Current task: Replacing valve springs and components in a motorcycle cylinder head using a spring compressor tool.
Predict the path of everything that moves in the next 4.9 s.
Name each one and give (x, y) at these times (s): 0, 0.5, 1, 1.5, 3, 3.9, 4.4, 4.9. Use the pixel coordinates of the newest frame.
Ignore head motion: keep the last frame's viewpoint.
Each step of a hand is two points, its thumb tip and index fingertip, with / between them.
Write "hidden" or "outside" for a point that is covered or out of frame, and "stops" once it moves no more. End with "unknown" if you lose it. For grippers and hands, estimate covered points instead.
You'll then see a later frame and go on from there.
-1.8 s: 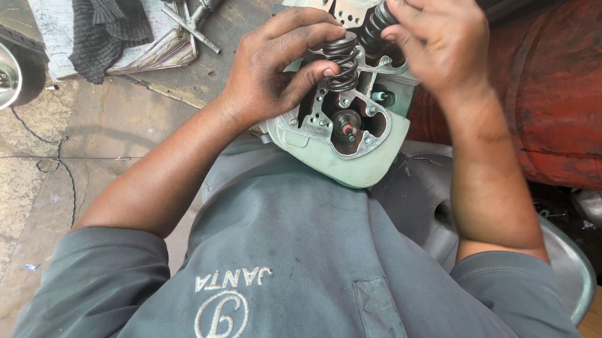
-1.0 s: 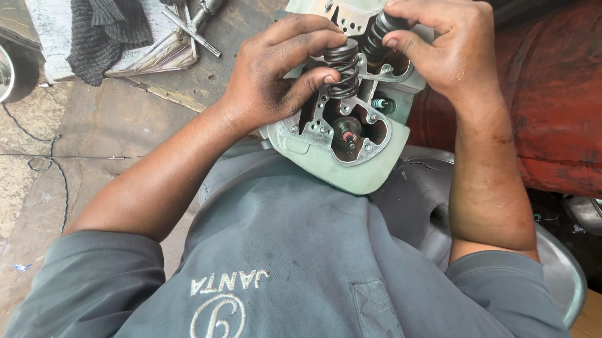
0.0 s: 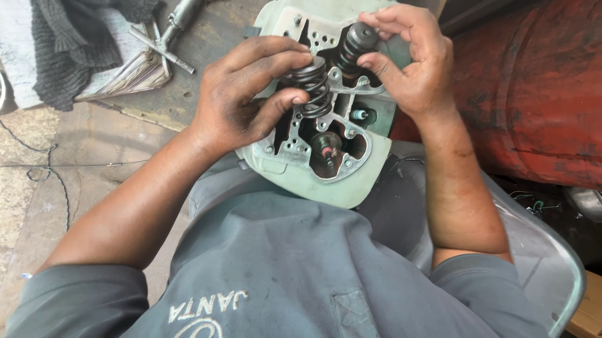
black valve spring with retainer: (356, 45) (357, 46) (359, 43) (357, 45) (340, 38) stops
black valve spring with retainer: (312, 87) (314, 91) (316, 86) (319, 88) (340, 147) (349, 153) (337, 150) (316, 147)
left hand: (310, 95)/(302, 61) (310, 100)/(306, 59) (312, 96)/(312, 58) (312, 98)/(315, 60) (314, 161)/(340, 149) (332, 171)/(341, 142) (324, 167)/(329, 134) (303, 165)/(299, 125)
right hand: (353, 59)/(375, 24) (350, 67)/(372, 36) (347, 68)/(385, 18) (346, 65)/(372, 33) (314, 165)/(343, 125) (322, 181)/(379, 130) (313, 180)/(353, 152) (309, 164)/(325, 162)

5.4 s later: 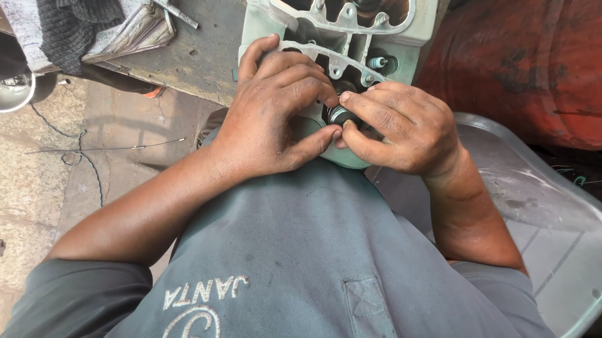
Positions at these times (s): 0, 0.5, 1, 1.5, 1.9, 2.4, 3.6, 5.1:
black valve spring with retainer: (340, 113) (339, 113) (343, 119) (344, 115) (340, 118) (329, 128) (341, 125) (333, 128)
left hand: (337, 136)/(331, 103) (336, 129)/(326, 105) (336, 129)/(328, 105) (336, 129)/(330, 105) (338, 135)/(333, 104) (331, 148)/(330, 117) (337, 152)/(347, 101) (341, 153)/(339, 118)
right hand: (336, 126)/(347, 126) (342, 123)/(348, 126) (337, 140)/(359, 125) (338, 141)/(350, 128) (348, 138)/(353, 127) (334, 149)/(341, 137) (335, 158)/(350, 143) (342, 154)/(345, 130)

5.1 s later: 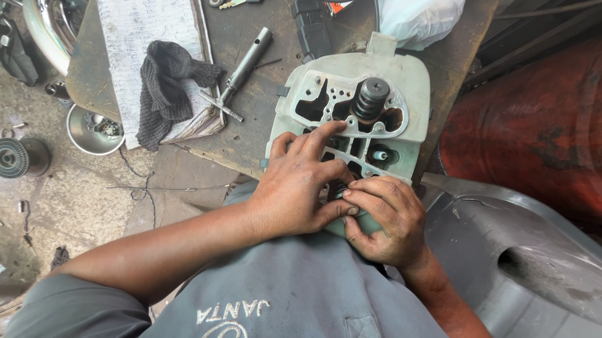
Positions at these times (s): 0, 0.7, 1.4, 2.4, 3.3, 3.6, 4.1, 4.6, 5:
black valve spring with retainer: (340, 191) (346, 188) (337, 187) (363, 177) (362, 173) (365, 171) (363, 190) (364, 184) (365, 179)
metal T-handle socket tool: (242, 72) (242, 72) (242, 72) (242, 72) (242, 72) (242, 72) (230, 91) (226, 78) (424, 134)
left hand: (347, 212)/(344, 182) (343, 210)/(352, 173) (335, 212)/(342, 167) (353, 203)/(366, 170) (358, 197)/(364, 175) (356, 196)/(362, 175) (364, 193)/(368, 179) (373, 196)/(385, 168) (369, 183)/(382, 156)
right hand: (349, 212)/(348, 194) (349, 200)/(357, 181) (349, 190)/(351, 178) (370, 182)/(378, 177) (374, 186)/(381, 181) (389, 177)/(390, 181) (259, 81)/(238, 72) (250, 80)/(244, 63) (404, 168)/(430, 140)

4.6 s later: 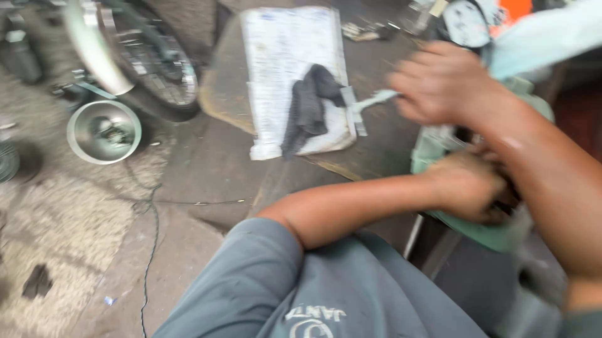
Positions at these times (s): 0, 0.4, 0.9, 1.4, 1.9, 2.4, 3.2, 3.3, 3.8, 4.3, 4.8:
metal T-handle socket tool: (386, 96) (575, 171) (506, 261) (502, 244) (501, 247) (500, 247) (495, 244) (493, 242) (497, 243) (493, 237) (498, 236)
left hand: (501, 221)/(513, 197) (496, 209)/(517, 185) (493, 211)/(506, 187) (491, 213)/(507, 188) (490, 214)/(509, 188) (489, 214)/(510, 188) (495, 212)/(518, 186) (496, 212)/(518, 187) (493, 210)/(519, 187) (492, 210)/(515, 187) (492, 207)/(514, 185)
right hand: (401, 101)/(402, 85) (539, 199)/(567, 177) (494, 275)/(523, 255) (492, 259)/(518, 241) (487, 259)/(510, 241) (484, 256)/(509, 239) (484, 255)/(508, 239) (482, 254)/(506, 237) (488, 255)/(511, 237) (482, 250)/(505, 232) (488, 251)/(511, 232)

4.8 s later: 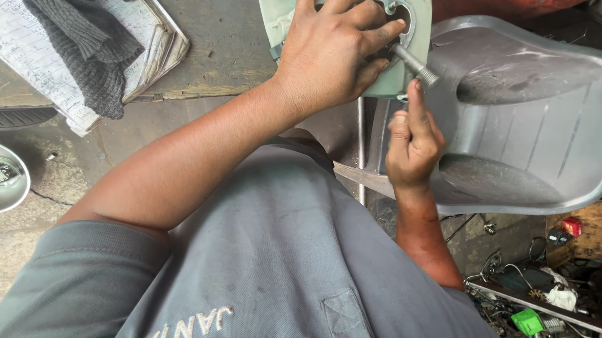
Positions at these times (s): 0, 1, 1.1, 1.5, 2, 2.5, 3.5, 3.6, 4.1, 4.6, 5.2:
black valve spring with retainer: (386, 49) (389, 46) (385, 46) (383, 47) (388, 46) (388, 46) (388, 47) (390, 48) (388, 52) (352, 71) (337, 68)
metal T-handle socket tool: (404, 94) (419, 102) (406, 90) (407, 91) (425, 99) (413, 94) (410, 89) (412, 98) (442, 110) (457, 84) (398, 88)
left hand: (387, 63)/(399, 23) (384, 60)/(401, 20) (385, 64)/(401, 19) (384, 62)/(402, 18) (384, 60)/(404, 18) (386, 63)/(402, 25) (384, 60)/(403, 20) (384, 64)/(404, 21) (386, 67)/(394, 34) (358, 79)/(359, 61) (348, 90)/(339, 47)
right hand: (403, 115)/(416, 82) (412, 115)/(427, 82) (419, 117)/(437, 89) (406, 106)/(421, 74) (422, 114)/(443, 85) (408, 109)/(423, 79) (407, 108)/(421, 79) (411, 113)/(422, 81) (437, 126)/(458, 97) (454, 99)/(477, 67) (399, 103)/(401, 81)

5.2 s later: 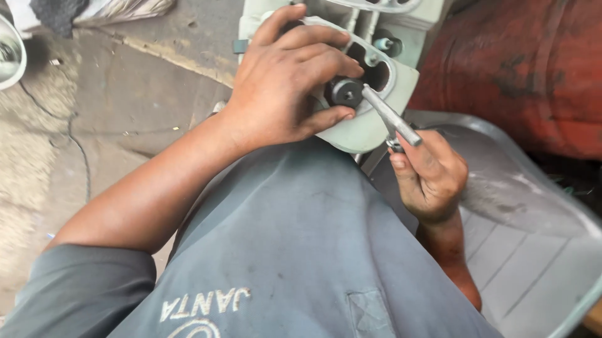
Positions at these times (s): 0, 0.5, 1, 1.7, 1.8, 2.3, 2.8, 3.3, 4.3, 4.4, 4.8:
black valve spring with retainer: (344, 92) (337, 88) (337, 88) (337, 86) (337, 85) (337, 86) (331, 85) (297, 87) (321, 104) (323, 105) (329, 106)
metal T-handle socket tool: (395, 136) (364, 134) (406, 150) (394, 138) (388, 141) (382, 114) (391, 126) (208, 22) outside outside outside
left hand: (346, 118)/(353, 72) (335, 120)/(347, 73) (338, 118)/(346, 68) (340, 115)/(344, 64) (341, 114)/(347, 63) (338, 115)/(347, 65) (331, 118)/(342, 64) outside/(118, 16) outside outside outside
right hand: (390, 150)/(400, 130) (375, 152)/(374, 134) (398, 158)/(401, 147) (391, 144)/(393, 130) (394, 162)/(396, 150) (390, 134)/(385, 113) (385, 144)/(383, 124) (357, 62)/(374, 21) (331, 113)/(340, 98) (335, 110)/(343, 98) (356, 97)/(356, 91)

